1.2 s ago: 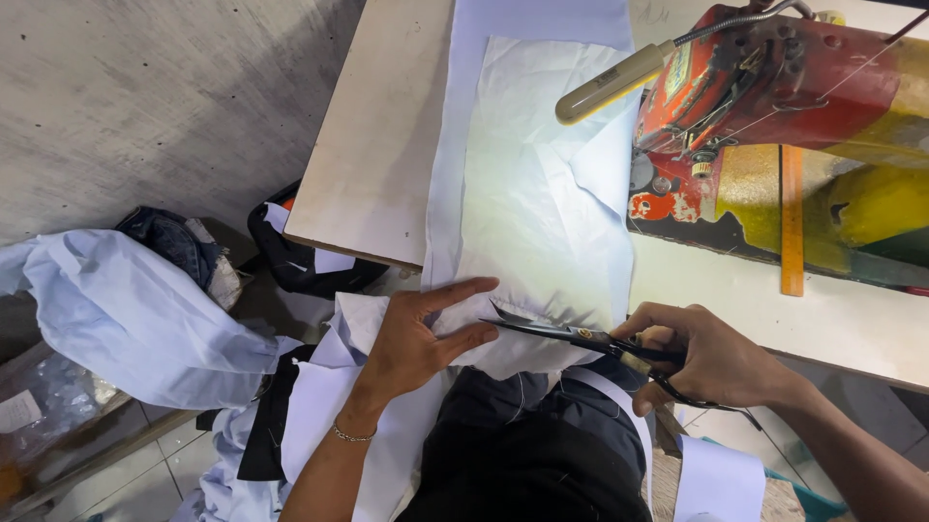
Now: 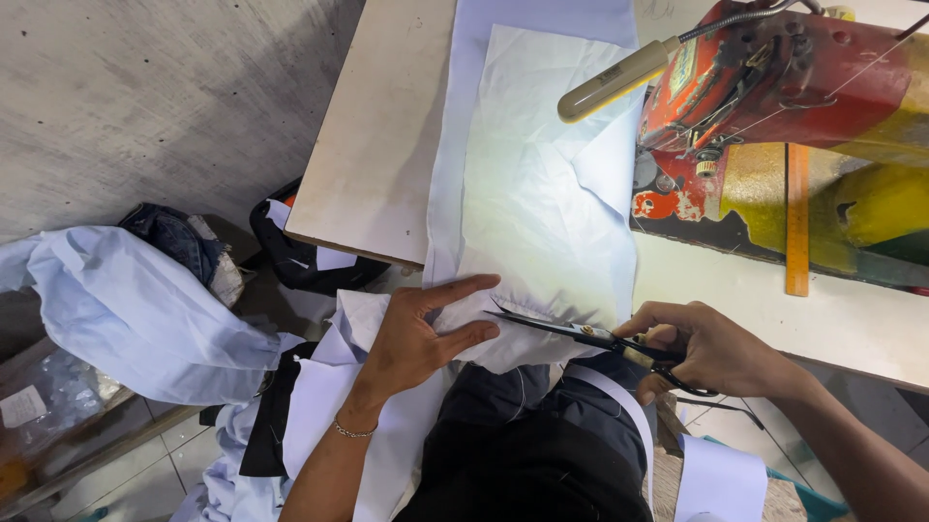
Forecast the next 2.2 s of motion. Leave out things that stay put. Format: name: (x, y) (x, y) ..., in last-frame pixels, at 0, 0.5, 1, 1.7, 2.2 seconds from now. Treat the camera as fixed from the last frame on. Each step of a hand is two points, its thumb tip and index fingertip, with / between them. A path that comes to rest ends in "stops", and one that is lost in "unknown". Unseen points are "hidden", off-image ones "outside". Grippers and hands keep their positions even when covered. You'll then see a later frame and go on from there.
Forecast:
black tailor's scissors: (614, 344) (617, 349) (811, 322) (834, 239) (834, 239)
lavender fabric panel with white pocket piece: (540, 196) (542, 198) (536, 185) (439, 135) (462, 224)
left hand: (497, 332)/(497, 282) (505, 332)/(503, 283) (462, 288)/(445, 223) (465, 205)/(458, 151) (428, 185)/(423, 152)
right hand: (636, 403)/(618, 348) (643, 404)/(628, 353) (769, 340)/(802, 314) (762, 283)/(774, 253) (551, 211)/(601, 188)

